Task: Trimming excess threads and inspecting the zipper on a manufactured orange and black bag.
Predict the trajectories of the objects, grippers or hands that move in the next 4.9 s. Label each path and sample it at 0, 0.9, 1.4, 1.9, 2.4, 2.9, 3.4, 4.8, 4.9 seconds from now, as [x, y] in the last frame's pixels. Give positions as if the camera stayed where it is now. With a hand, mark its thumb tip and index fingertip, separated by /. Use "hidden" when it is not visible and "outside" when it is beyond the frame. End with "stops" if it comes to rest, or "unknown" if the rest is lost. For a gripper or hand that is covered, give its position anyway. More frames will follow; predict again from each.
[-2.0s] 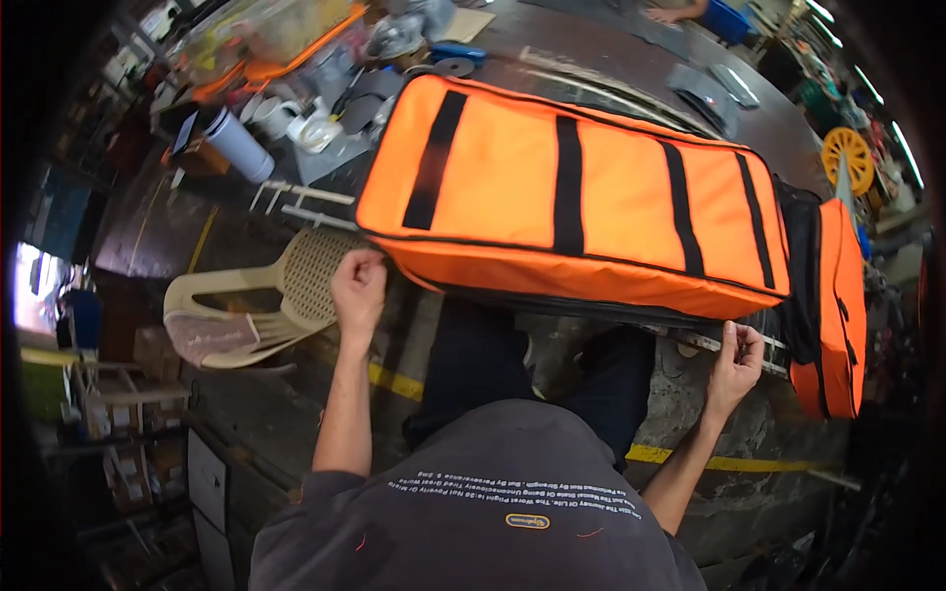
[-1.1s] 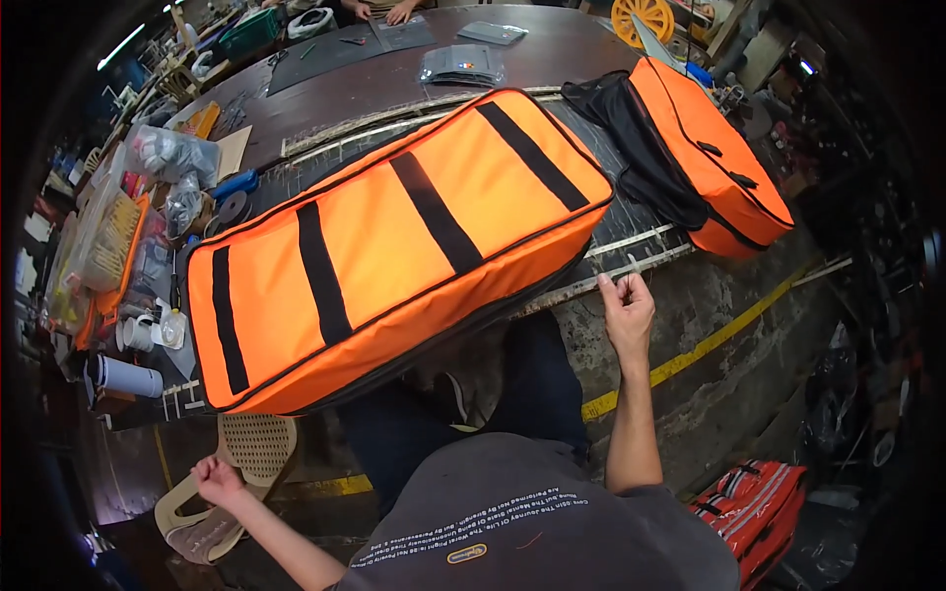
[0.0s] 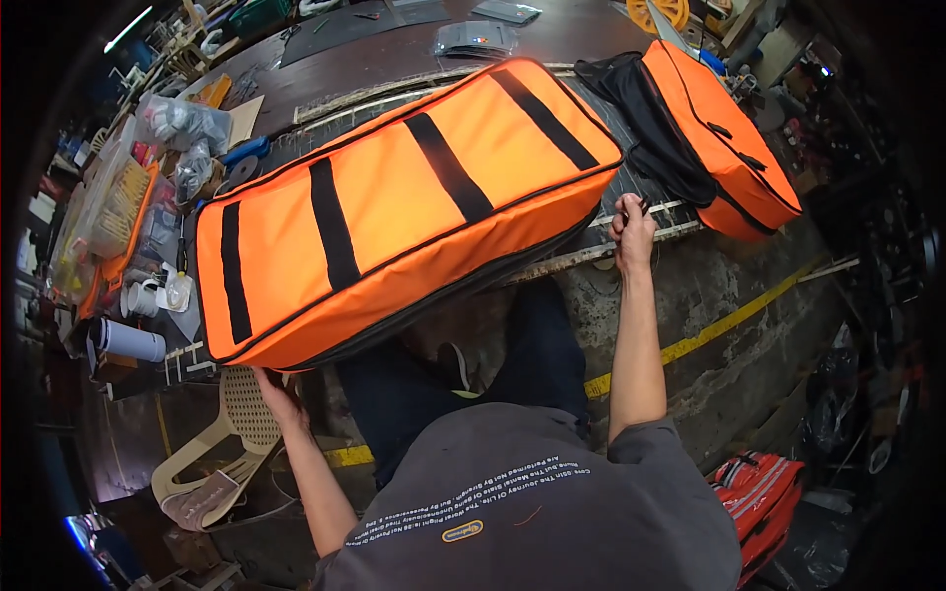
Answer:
large orange bag with black stripes: [405, 222] [401, 211] [368, 204] [368, 231] [444, 163] [431, 161] [428, 163] [411, 215] [411, 214]
small thread snips: [633, 213] hidden hidden hidden hidden [610, 254] [595, 269] [596, 282] [595, 281]
left hand: [248, 365]/[258, 351] [230, 356]/[253, 347] [470, 161]/[455, 105] [311, 234]/[234, 216] [500, 169]/[490, 129] [519, 210]/[522, 199] [501, 237]/[510, 226] [435, 320]/[432, 305] [448, 326]/[438, 294]
right hand: [625, 196]/[614, 194] [638, 174]/[622, 178] [599, 232]/[574, 237] [573, 107]/[558, 130] [654, 146]/[629, 186] [575, 222]/[579, 210] [557, 255]/[571, 236] [530, 268]/[572, 247] [528, 263]/[567, 239]

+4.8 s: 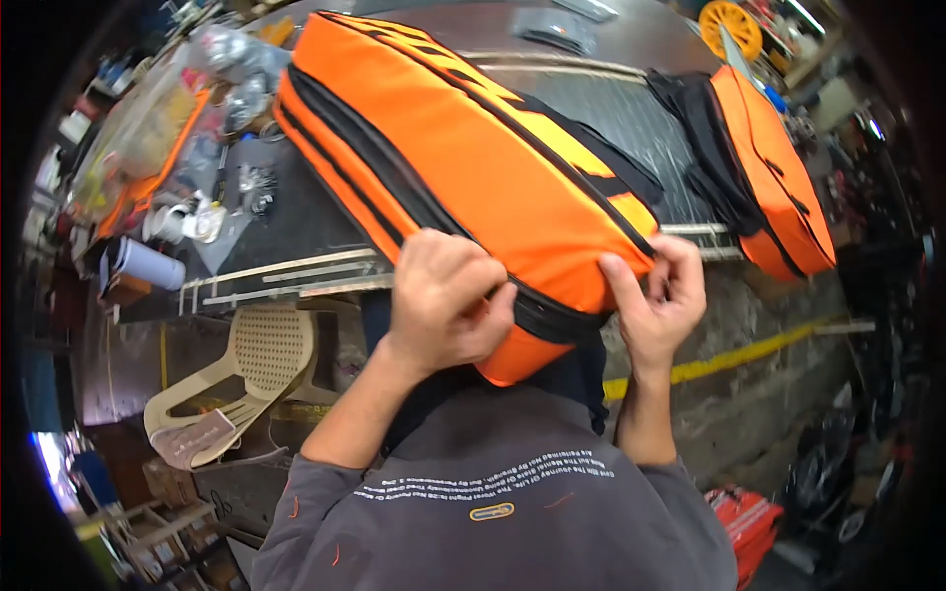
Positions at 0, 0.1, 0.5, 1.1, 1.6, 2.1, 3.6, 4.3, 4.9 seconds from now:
large orange bag with black stripes: [466, 185] [472, 187] [489, 176] [485, 196] [475, 200] [433, 156] [445, 168] stops
small thread snips: [659, 284] [659, 282] [666, 255] [625, 331] [567, 344] [517, 301] [508, 316] stops
left hand: [498, 290]/[503, 273] [512, 298]/[514, 263] [556, 283]/[548, 279] [527, 272]/[513, 275] [501, 290]/[487, 291] [467, 284]/[468, 285] [476, 296]/[473, 299] stops
right hand: [600, 258]/[643, 246] [600, 252]/[640, 237] [601, 226]/[640, 214] [587, 331]/[613, 298] [535, 338]/[550, 322] [506, 304]/[518, 293] [498, 310]/[509, 308] stops

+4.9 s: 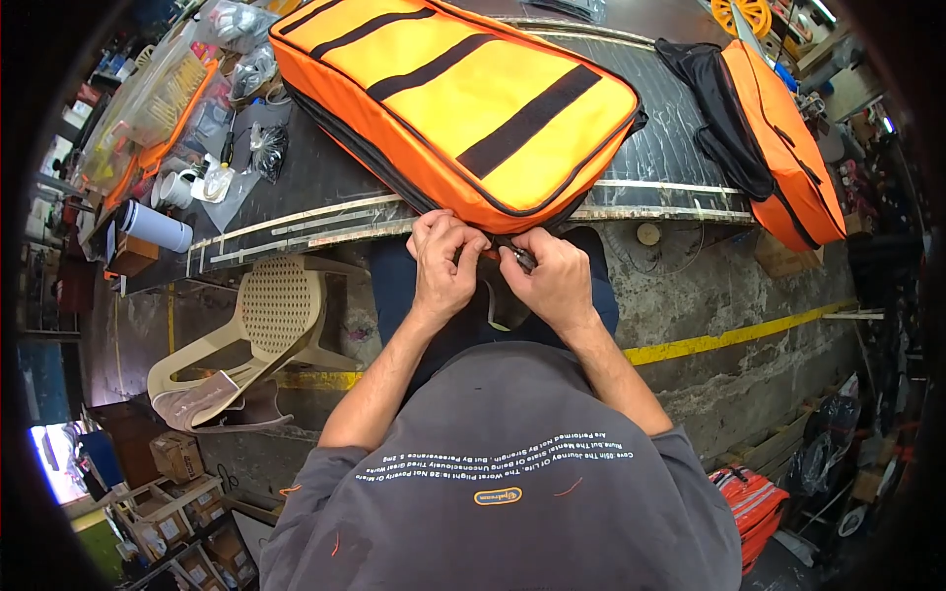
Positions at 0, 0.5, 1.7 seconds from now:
small thread snips: [519, 256] [521, 256] [618, 215]
left hand: [485, 242]/[481, 245] [486, 243]/[483, 246] [543, 216]/[528, 169]
right hand: [506, 252]/[519, 247] [507, 250]/[520, 248] [596, 205]/[598, 198]

